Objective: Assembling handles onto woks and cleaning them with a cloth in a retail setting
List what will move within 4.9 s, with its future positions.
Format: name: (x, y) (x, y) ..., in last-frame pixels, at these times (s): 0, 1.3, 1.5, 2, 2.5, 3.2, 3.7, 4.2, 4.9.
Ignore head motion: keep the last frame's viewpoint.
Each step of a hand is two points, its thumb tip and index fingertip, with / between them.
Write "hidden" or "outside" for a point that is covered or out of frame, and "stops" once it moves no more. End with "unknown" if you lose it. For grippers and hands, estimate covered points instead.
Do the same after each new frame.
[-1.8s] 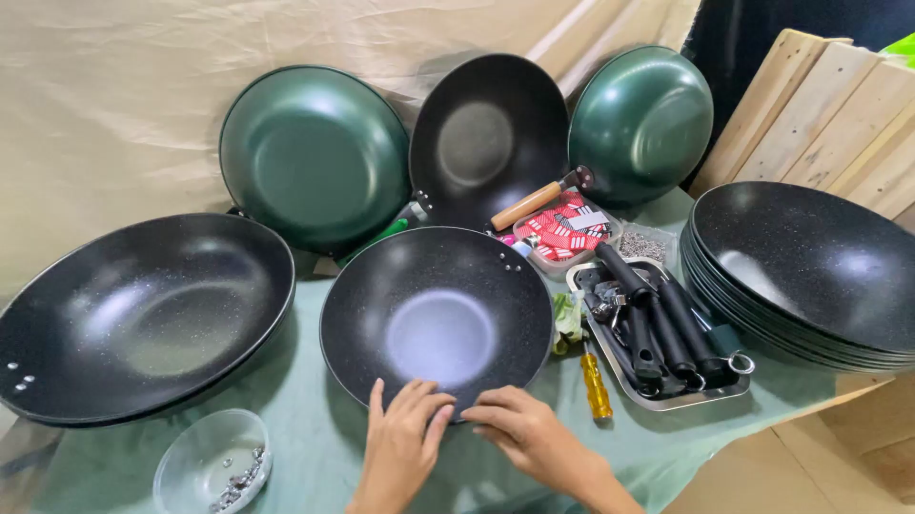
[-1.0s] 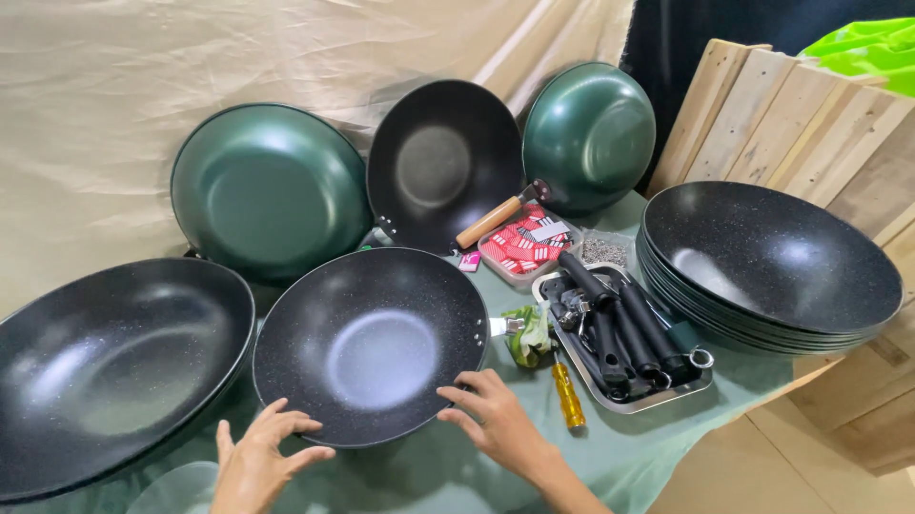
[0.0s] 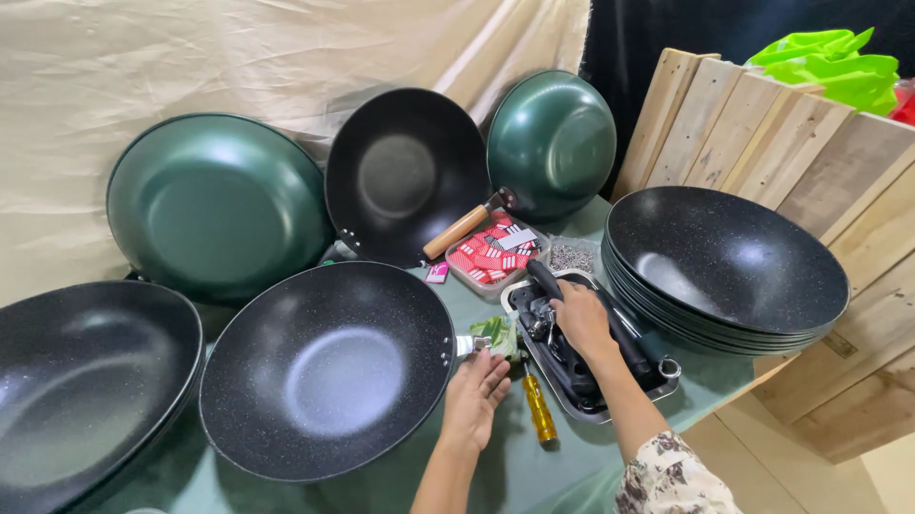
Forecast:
black handle grip: (550, 284) (539, 335) (543, 341) (554, 338) (542, 333) (536, 331) (530, 331) (529, 332) (522, 336)
left hand: (486, 352)/(490, 350) (465, 337)/(477, 345) (465, 339)/(479, 344) (466, 338)/(479, 343) (464, 342)/(477, 348) (464, 338)/(477, 347) (465, 339)/(476, 349) (465, 338)/(473, 351) (487, 337)/(490, 349)
right hand: (553, 302)/(558, 284) (579, 331)/(572, 314) (582, 333)/(573, 316) (592, 331)/(578, 313) (582, 331)/(576, 312) (579, 329)/(571, 312) (566, 332)/(567, 303) (564, 335)/(564, 311) (556, 339)/(553, 306)

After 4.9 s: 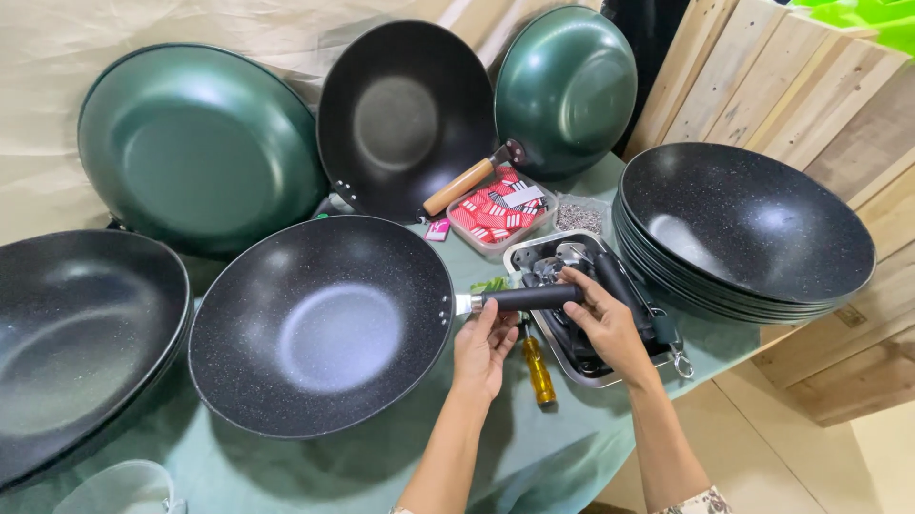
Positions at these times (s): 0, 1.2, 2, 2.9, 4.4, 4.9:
green handle end cap with ring bolt: (665, 328) (685, 361) (603, 301) (594, 288) stops
left hand: (493, 298)/(496, 310) (496, 302)/(503, 304) (496, 298)/(503, 308) (535, 295)/(547, 304) (563, 283)/(564, 291) (561, 285)/(559, 292)
right hand: (566, 302)/(564, 268) (710, 381)/(711, 367) (627, 299)/(623, 290) (613, 273)/(605, 273) (626, 287)/(615, 274) (624, 284)/(616, 272)

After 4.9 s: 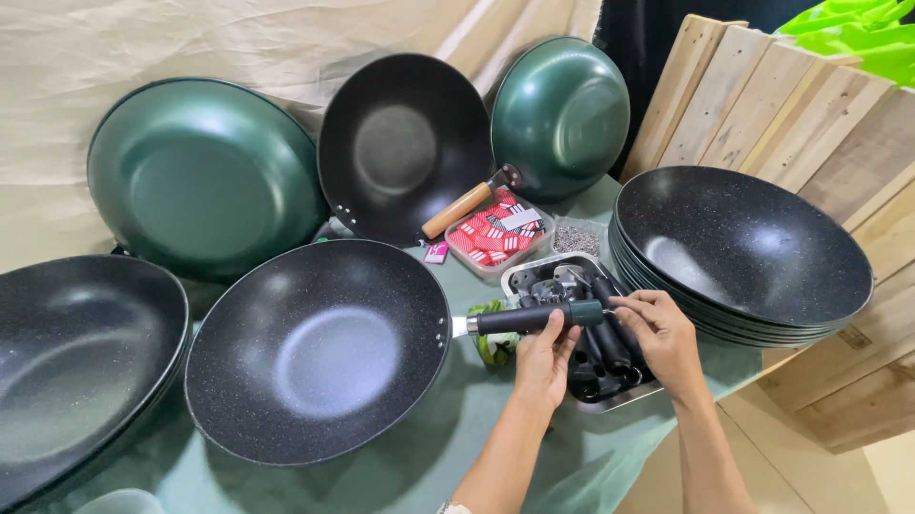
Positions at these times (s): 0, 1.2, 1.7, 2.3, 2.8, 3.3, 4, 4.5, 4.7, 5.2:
right hand: (621, 308)/(612, 297) (601, 306)/(597, 292) (606, 296)/(604, 280) (610, 305)/(601, 295) (608, 311)/(601, 306) (604, 298)/(605, 299) (597, 299)/(601, 293) (605, 297)/(615, 323) (601, 300)/(604, 303) (610, 300)/(615, 327)

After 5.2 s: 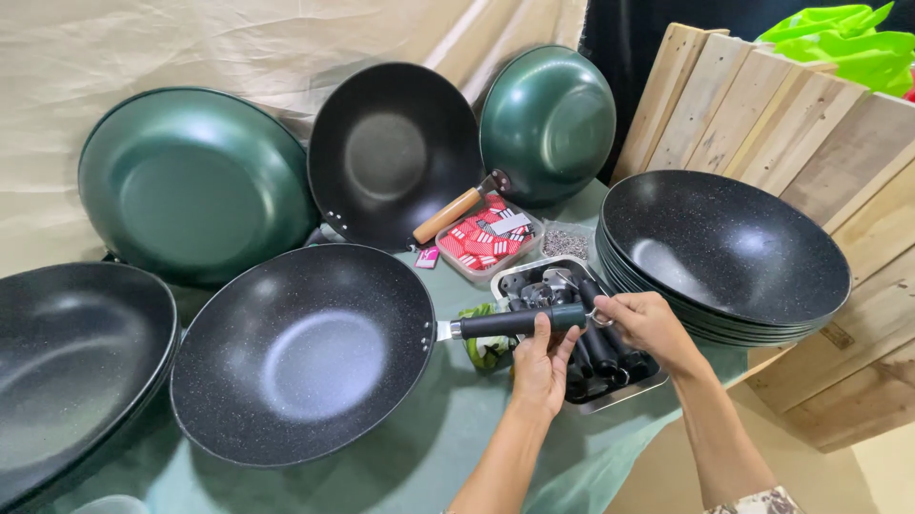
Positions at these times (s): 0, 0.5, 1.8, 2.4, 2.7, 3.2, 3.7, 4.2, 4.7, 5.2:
right hand: (598, 300)/(603, 326) (599, 315)/(594, 318) (588, 302)/(595, 324) (593, 298)/(603, 329) (588, 303)/(599, 308) (593, 302)/(602, 327) (606, 314)/(594, 309) (593, 294)/(599, 318) (600, 314)/(591, 303) (582, 299)/(601, 324)

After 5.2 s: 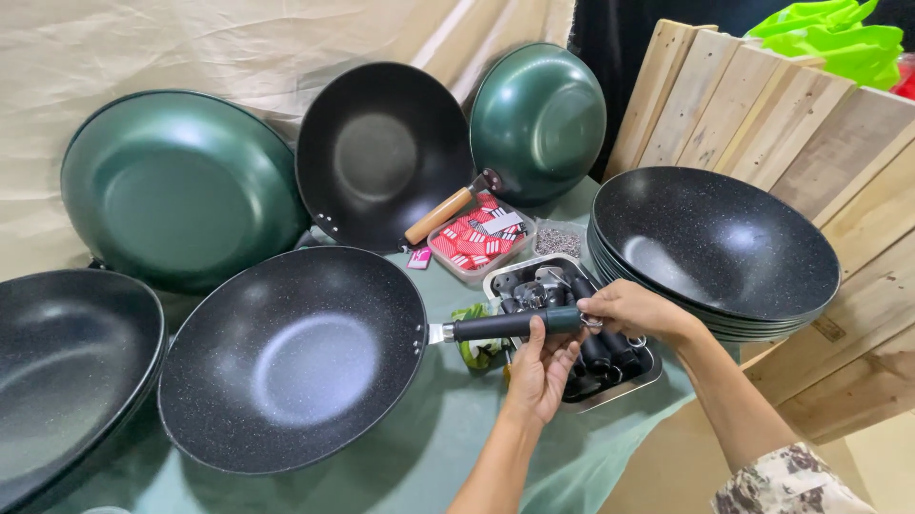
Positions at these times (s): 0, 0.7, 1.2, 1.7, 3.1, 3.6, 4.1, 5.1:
black speckled wok: (293, 360) (295, 360) (298, 359) (297, 358) (296, 358) (296, 359) (297, 358) (309, 350)
right hand: (577, 303)/(597, 328) (593, 317)/(585, 320) (587, 304)/(584, 291) (583, 309)/(583, 313) (589, 321)/(586, 308) (583, 300)/(593, 325) (586, 311)/(582, 317) (598, 314)/(588, 310)

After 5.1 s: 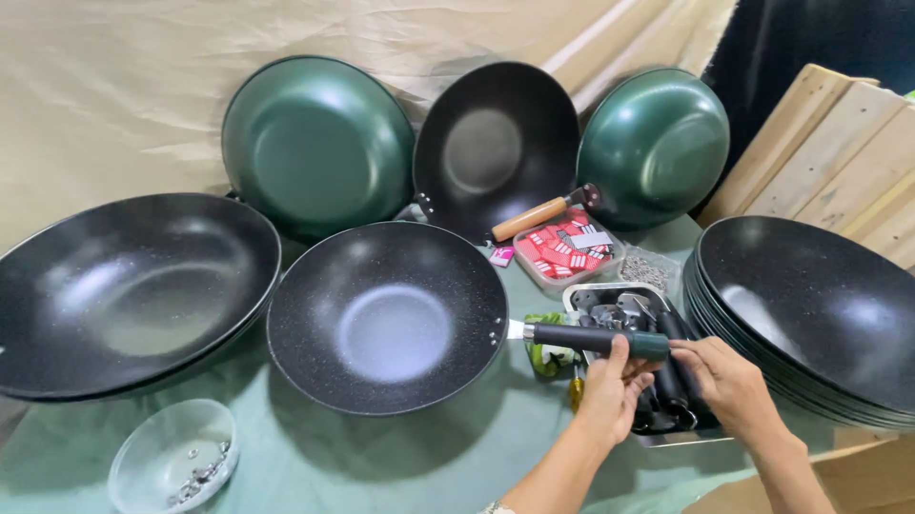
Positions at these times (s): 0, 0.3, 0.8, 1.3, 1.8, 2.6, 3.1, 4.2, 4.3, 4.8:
right hand: (682, 355)/(671, 348) (666, 329)/(682, 357) (686, 343)/(673, 344) (679, 328)/(671, 323) (680, 342)/(674, 352) (677, 339)/(667, 348) (667, 329)/(691, 359) (671, 330)/(687, 363) (675, 341)/(667, 330) (677, 363)/(666, 332)

